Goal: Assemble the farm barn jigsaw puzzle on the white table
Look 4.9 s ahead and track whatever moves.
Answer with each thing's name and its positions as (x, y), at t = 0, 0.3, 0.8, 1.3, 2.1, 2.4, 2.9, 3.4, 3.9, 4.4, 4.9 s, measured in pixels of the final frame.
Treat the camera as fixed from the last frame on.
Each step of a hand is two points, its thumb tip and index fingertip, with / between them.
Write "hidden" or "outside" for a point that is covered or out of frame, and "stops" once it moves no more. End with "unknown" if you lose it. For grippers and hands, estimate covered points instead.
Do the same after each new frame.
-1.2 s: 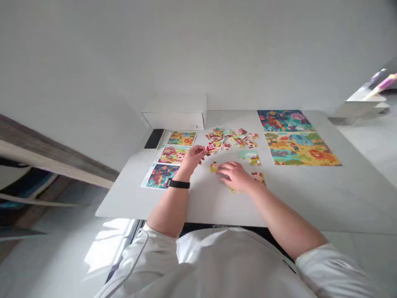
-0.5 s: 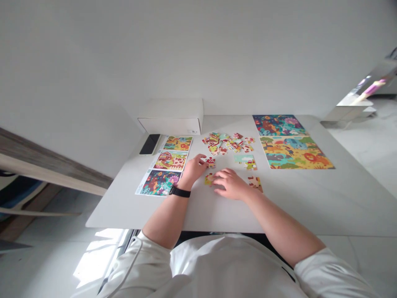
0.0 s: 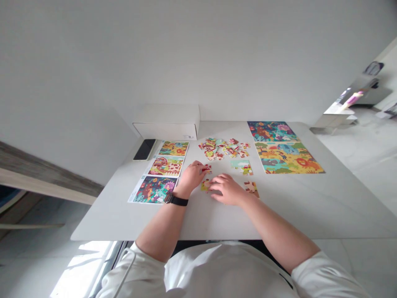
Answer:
pale green sky puzzle piece: hidden hidden hidden hidden (232, 147) (242, 150) (234, 142) (222, 142) (241, 157) (235, 160) (236, 160)
left hand: (206, 171)/(207, 169) (205, 171)/(208, 169) (204, 165)/(207, 163) (206, 166)/(209, 165) (206, 167)/(209, 165) (207, 169)/(210, 167) (205, 168)/(208, 167) (201, 166)/(204, 165) (200, 159)/(201, 154) (231, 159)/(227, 156) (232, 166)/(232, 160)
right hand: (211, 196)/(209, 192) (211, 195)/(209, 191) (217, 183)/(211, 181) (224, 142)/(222, 138) (234, 145)/(236, 144) (243, 148)/(245, 148) (235, 141)/(235, 139) (224, 144)/(224, 141) (244, 158)/(246, 156) (241, 160)/(240, 158) (240, 160)/(238, 158)

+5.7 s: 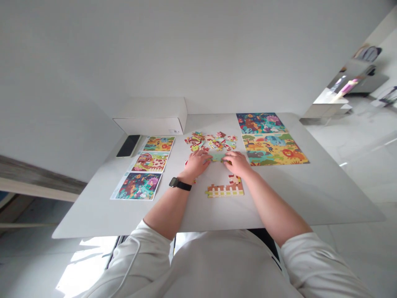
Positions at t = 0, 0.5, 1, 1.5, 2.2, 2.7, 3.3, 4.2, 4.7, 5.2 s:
pale green puzzle piece with red tip: hidden hidden hidden hidden hidden (232, 142) (227, 147) (219, 158) (210, 156) (205, 162)
sky and tree puzzle section: (224, 157) (224, 157) (225, 159) (228, 163) stops
fence puzzle section: (226, 190) (226, 190) (232, 188) (237, 195) (233, 197) stops
left hand: (208, 161)/(212, 158) (209, 163)/(213, 161) (232, 192)/(242, 189) (238, 201)/(246, 196) (200, 165)/(199, 159) (191, 176)/(195, 165) (207, 156)/(206, 147) (214, 163)/(218, 155) (201, 162)/(207, 158) (201, 165)/(207, 164)
right hand: (225, 162)/(221, 160) (225, 164)/(222, 162) (232, 161)/(224, 158) (232, 168)/(228, 164) (240, 156)/(237, 152) (233, 147)/(232, 140) (229, 146)/(229, 144) (222, 158)/(222, 153) (229, 156)/(226, 154) (227, 160)/(224, 160)

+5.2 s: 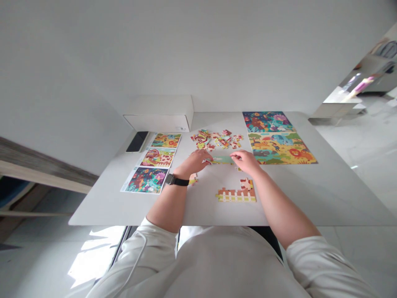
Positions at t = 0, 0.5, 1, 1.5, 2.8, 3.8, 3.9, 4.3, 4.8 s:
left hand: (207, 162)/(212, 161) (207, 163)/(213, 162) (207, 163)/(213, 164) (211, 164)/(217, 163) (241, 200)/(253, 197) (195, 154)/(195, 153) (195, 155)/(195, 153) (199, 153)/(201, 151) (201, 151)/(201, 143)
right hand: (233, 157)/(229, 158) (233, 158)/(229, 158) (242, 156)/(233, 155) (243, 162)/(241, 156) (243, 161)/(241, 156) (244, 159)/(242, 156) (243, 159)/(242, 156) (243, 156)/(241, 153) (206, 142)/(208, 139)

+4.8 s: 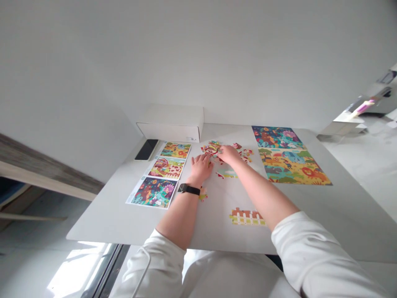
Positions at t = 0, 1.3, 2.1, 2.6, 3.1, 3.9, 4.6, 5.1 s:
red roof puzzle piece: (218, 155) (245, 170) (238, 173) (209, 156) (209, 169) (213, 175) (216, 174) (217, 174)
left hand: (211, 163)/(212, 155) (205, 162)/(206, 155) (232, 170)/(231, 164) (208, 157)/(205, 151) (208, 174)/(211, 165) (212, 175)/(218, 176) (212, 176)/(222, 177) (223, 184)/(230, 181)
right hand: (217, 154)/(218, 151) (245, 165)/(246, 164) (240, 171)/(241, 168) (245, 170)/(242, 168) (241, 177)/(237, 176) (241, 178)/(237, 176) (242, 177)/(239, 177) (264, 171)/(258, 168)

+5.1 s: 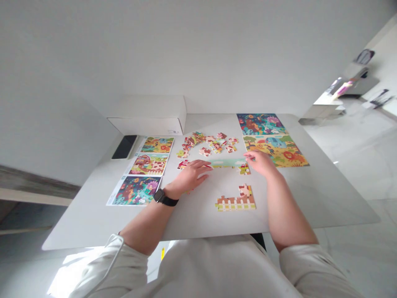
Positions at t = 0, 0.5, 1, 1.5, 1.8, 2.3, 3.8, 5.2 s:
brown and green puzzle piece: hidden hidden hidden hidden hidden hidden (189, 137) (224, 164)
left hand: (208, 175)/(214, 172) (238, 208)/(248, 208) (222, 180)/(227, 175) (204, 170)/(207, 165) (187, 161)/(190, 157) (181, 163)/(183, 155) (190, 142)/(188, 136) (216, 170)/(217, 162)
right hand: (248, 159)/(243, 156) (250, 158)/(244, 155) (241, 168)/(237, 164) (241, 167)/(237, 163) (242, 161)/(239, 158) (241, 161)/(238, 159) (241, 160)/(237, 159) (227, 162)/(230, 165)

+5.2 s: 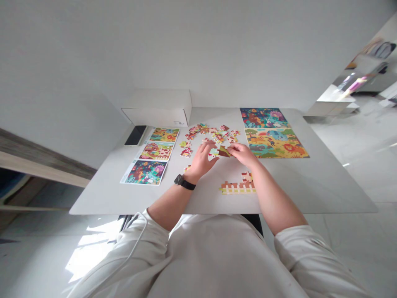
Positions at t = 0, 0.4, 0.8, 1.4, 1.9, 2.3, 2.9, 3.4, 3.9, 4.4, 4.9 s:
brown and green puzzle piece: (223, 151) (221, 155) (214, 181) (216, 189) (216, 190) (218, 190) (218, 189) (213, 190) stops
left hand: (217, 157)/(217, 149) (218, 159)/(222, 154) (212, 185)/(216, 180) (212, 194)/(218, 192) (211, 195)/(218, 193) (215, 199)/(223, 195) (213, 197)/(222, 197) (204, 165)/(212, 166) (187, 140)/(189, 137) (193, 130)/(189, 127) (193, 131)/(189, 125)
right hand: (226, 149)/(229, 153) (223, 150)/(225, 153) (233, 171)/(229, 171) (229, 190)/(223, 191) (230, 189)/(222, 191) (233, 190)/(224, 193) (235, 189)/(224, 193) (235, 170)/(224, 170) (239, 142)/(234, 143) stops

